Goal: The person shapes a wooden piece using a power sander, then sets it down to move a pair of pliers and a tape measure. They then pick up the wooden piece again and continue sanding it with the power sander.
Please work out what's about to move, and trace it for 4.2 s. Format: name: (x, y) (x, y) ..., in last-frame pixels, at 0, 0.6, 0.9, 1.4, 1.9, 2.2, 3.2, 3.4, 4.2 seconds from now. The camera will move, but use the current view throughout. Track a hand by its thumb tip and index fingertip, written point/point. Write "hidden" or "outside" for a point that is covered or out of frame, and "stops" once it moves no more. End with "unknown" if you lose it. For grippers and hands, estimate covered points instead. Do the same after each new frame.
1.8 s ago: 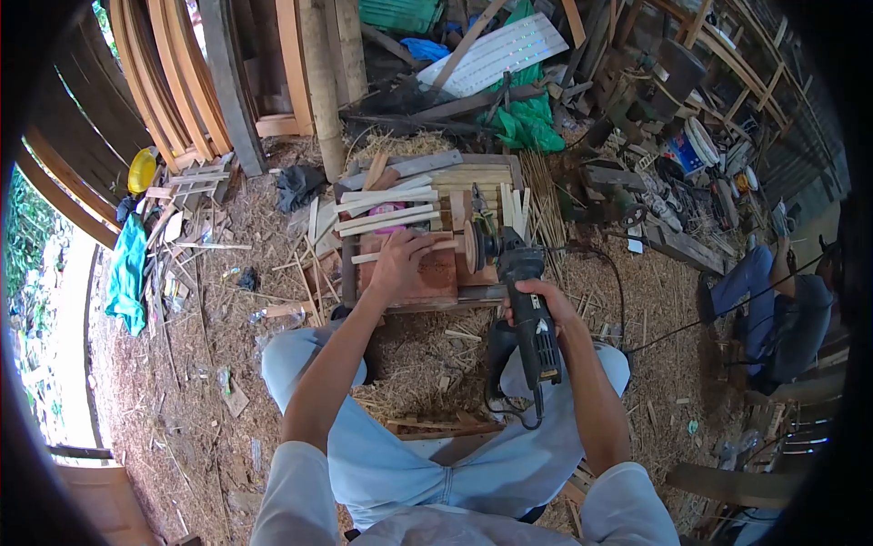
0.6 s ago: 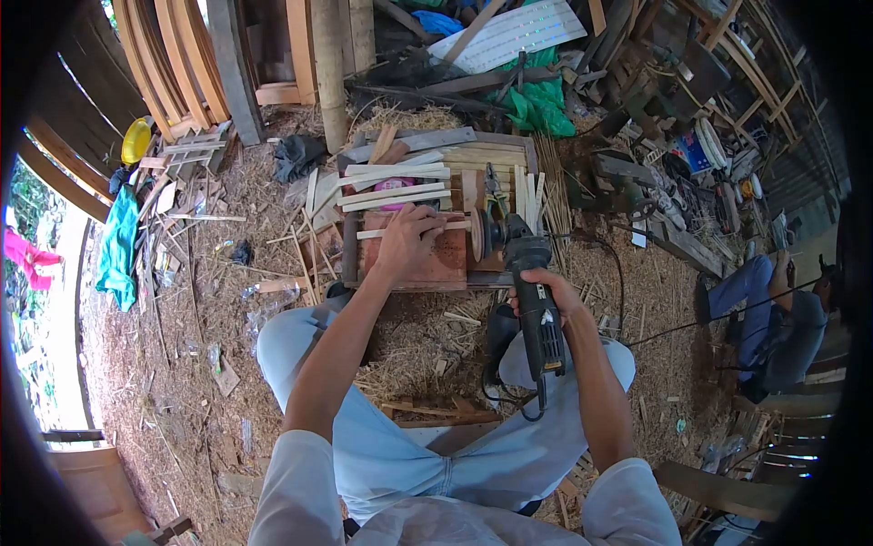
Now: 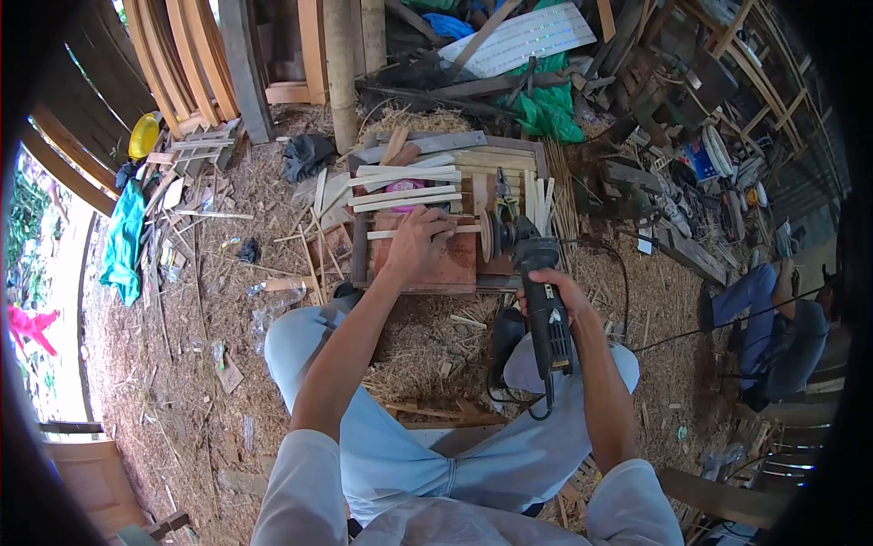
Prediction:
black angle grinder with sanding disc: (540, 289) (567, 274) (586, 268) (620, 285) (619, 285) (566, 293) (548, 300) stops
short pale wooden strip: (423, 231) (413, 178) (416, 167) hidden hidden hidden hidden hidden hidden
short pale wooden strip: hidden hidden hidden (532, 199) (509, 221) (443, 239) (429, 237) stops
left hand: (448, 232)/(452, 225) (424, 196)/(428, 185) (422, 186)/(423, 175) (540, 220)/(535, 214) (503, 221)/(505, 212) (427, 240)/(439, 222) (442, 237)/(450, 226) stops
right hand: (533, 273)/(525, 281) (565, 256)/(550, 264) (589, 245)/(568, 258) (628, 260)/(608, 270) (626, 262)/(610, 268) (566, 276)/(550, 287) (543, 287)/(532, 293) stops

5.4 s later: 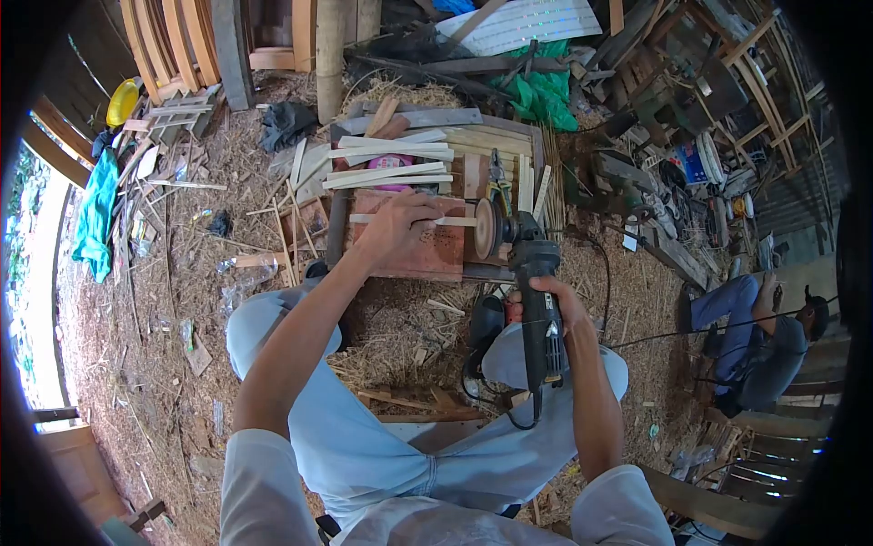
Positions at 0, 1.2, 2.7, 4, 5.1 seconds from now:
black angle grinder with sanding disc: (536, 292) (557, 289) (533, 287) (611, 278) (545, 287)
short pale wooden strip: hidden hidden hidden (534, 202) (422, 206)
left hand: (427, 221)/(437, 213) (420, 210)/(414, 195) (431, 222)/(439, 212) (530, 219)/(518, 206) (422, 213)/(428, 184)
right hand: (531, 278)/(515, 286) (558, 265)/(542, 271) (528, 276)/(515, 284) (619, 253)/(597, 259) (540, 267)/(526, 275)

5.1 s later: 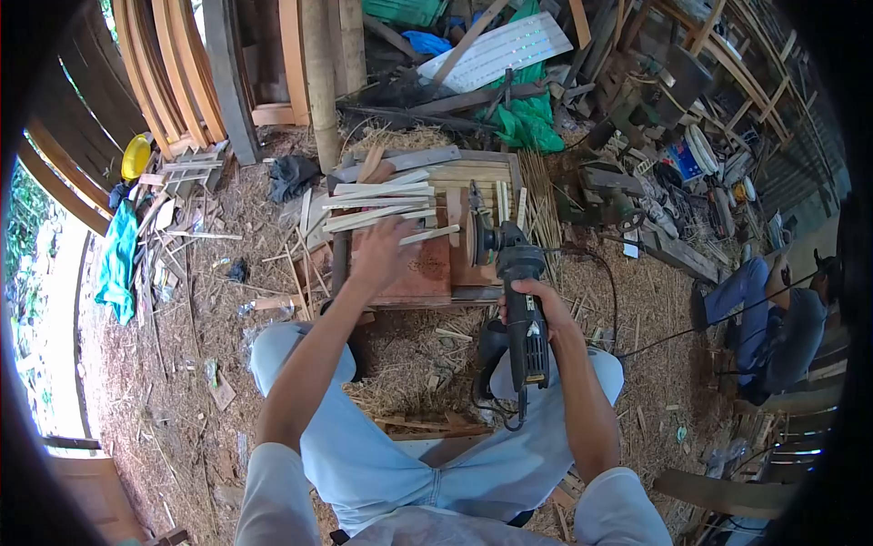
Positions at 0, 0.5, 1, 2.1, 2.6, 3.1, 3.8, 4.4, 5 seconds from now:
short pale wooden strip: (408, 239) (401, 246) (402, 247) (401, 247) (402, 199) (393, 243) (398, 249) stops
left hand: (409, 245)/(411, 219) (419, 247)/(425, 237) (420, 247)/(426, 237) (415, 248)/(427, 239) (407, 214)/(407, 202) (363, 228)/(368, 229) (422, 249)/(427, 240) stops

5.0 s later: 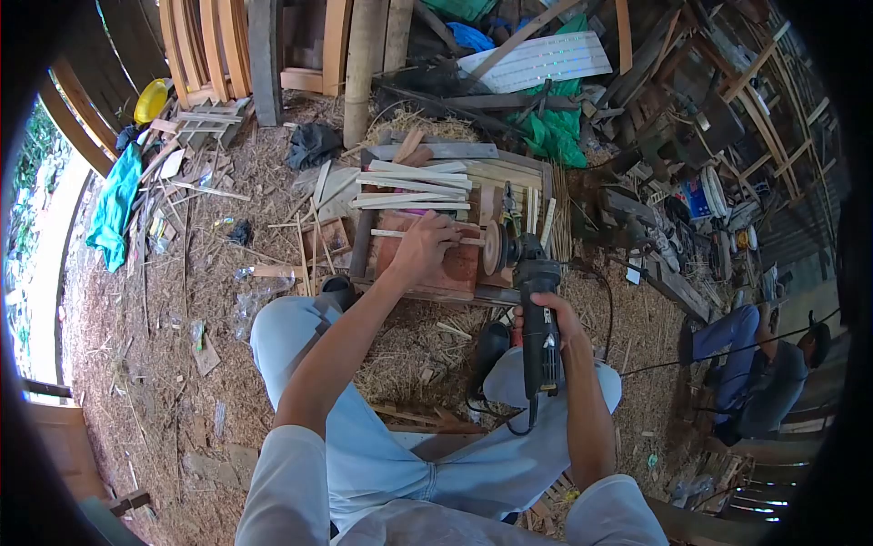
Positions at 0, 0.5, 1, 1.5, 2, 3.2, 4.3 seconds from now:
black angle grinder with sanding disc: (537, 308) (535, 308) (537, 302) (562, 278) (606, 300) (564, 297) (537, 310)
short pale wooden strip: (427, 238) (428, 237) (428, 233) (430, 170) hidden hidden hidden
short pale wooden strip: hidden hidden hidden hidden (537, 227) (444, 224) (429, 236)
left hand: (447, 240)/(455, 236) (449, 240)/(455, 236) (450, 237)/(456, 230) (437, 183)/(443, 172) (539, 229)/(534, 224) (449, 228)/(455, 218) (449, 241)/(451, 233)
right hand: (535, 291)/(519, 304) (532, 291)/(517, 302) (531, 286)/(521, 297) (565, 260)/(546, 270) (609, 279)/(591, 286) (564, 279)/(544, 289) (531, 293)/(519, 304)

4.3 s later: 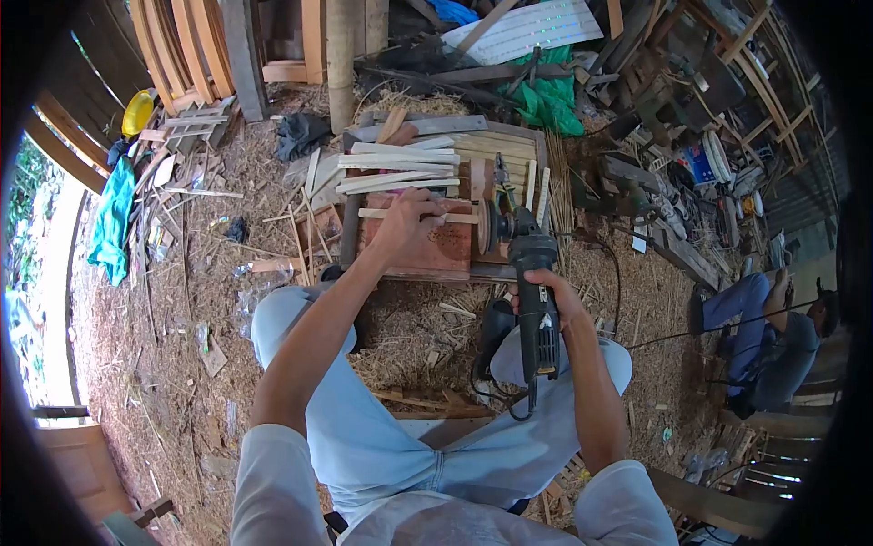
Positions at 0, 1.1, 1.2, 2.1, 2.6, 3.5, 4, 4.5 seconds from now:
black angle grinder with sanding disc: (536, 287) (534, 285) (535, 286) (548, 281) (537, 284) (536, 285) (536, 285) (562, 260)
short pale wooden strip: (417, 216) (418, 216) (417, 216) (414, 216) (418, 215) (418, 216) (417, 216) (410, 143)
left hand: (439, 219)/(441, 211) (439, 219)/(441, 213) (439, 219)/(440, 213) (394, 207)/(392, 214) (446, 214)/(455, 203) (449, 215)/(452, 209) (448, 217)/(453, 208) (429, 151)/(430, 142)
right hand: (528, 269)/(517, 281) (527, 270)/(516, 280) (529, 270)/(517, 279) (544, 263)/(529, 275) (531, 267)/(518, 278) (531, 271)/(518, 284) (532, 270)/(518, 282) (561, 241)/(542, 252)

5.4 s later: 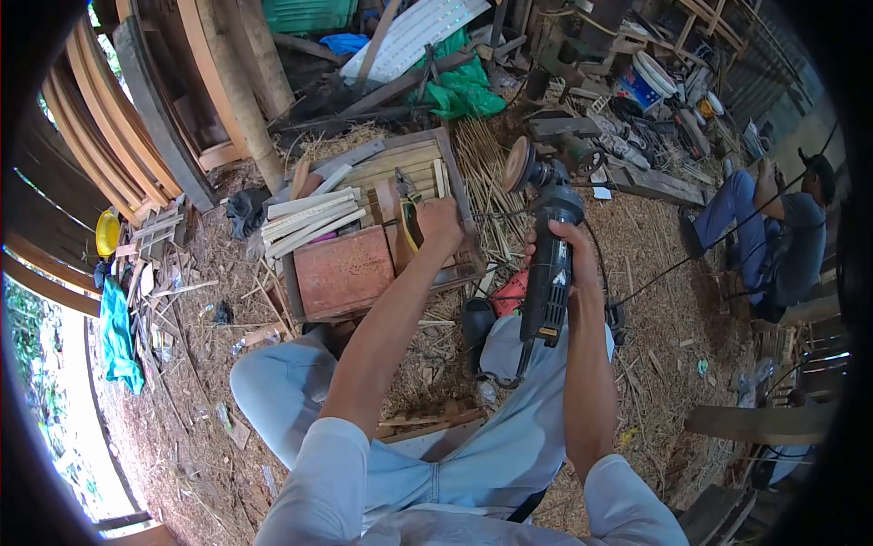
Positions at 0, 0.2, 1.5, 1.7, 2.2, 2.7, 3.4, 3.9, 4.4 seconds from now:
black angle grinder with sanding disc: (551, 248) (548, 245) (530, 250) (538, 248) (527, 252) (473, 276) (460, 286) stops
short pale wooden strip: (442, 195) (442, 194) (441, 195) (431, 203) (402, 225) (345, 253) (337, 259) stops
long thin wooden strip: hidden hidden (416, 166) (427, 180) (400, 195) (386, 200) stops
left hand: (453, 224)/(449, 213) (451, 208)/(441, 202) (427, 176)/(422, 164) (441, 189)/(431, 184) (414, 209)/(399, 208) (344, 256)/(349, 237) (356, 255)/(355, 247) stops
right hand: (556, 217)/(537, 228) (552, 218)/(533, 228) (526, 225)/(509, 242) (537, 220)/(518, 235) (525, 226)/(508, 242) (461, 260)/(454, 271) (448, 272)/(444, 287) stops

